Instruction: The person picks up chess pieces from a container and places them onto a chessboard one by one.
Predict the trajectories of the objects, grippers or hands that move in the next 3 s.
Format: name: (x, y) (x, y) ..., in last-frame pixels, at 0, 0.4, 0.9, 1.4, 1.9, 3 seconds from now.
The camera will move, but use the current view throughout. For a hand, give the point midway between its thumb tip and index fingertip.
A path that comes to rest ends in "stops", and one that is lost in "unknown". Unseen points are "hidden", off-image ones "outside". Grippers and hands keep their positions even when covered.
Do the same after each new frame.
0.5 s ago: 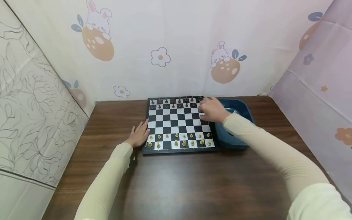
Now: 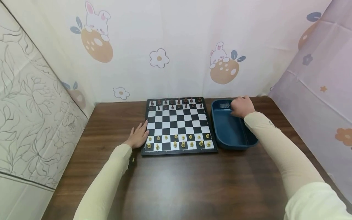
gold chess bishop: (234, 113) (234, 113) (233, 113) (232, 114) hidden (188, 117)
right hand: (241, 113) (243, 115) (242, 115) (241, 114) (241, 113) (193, 117)

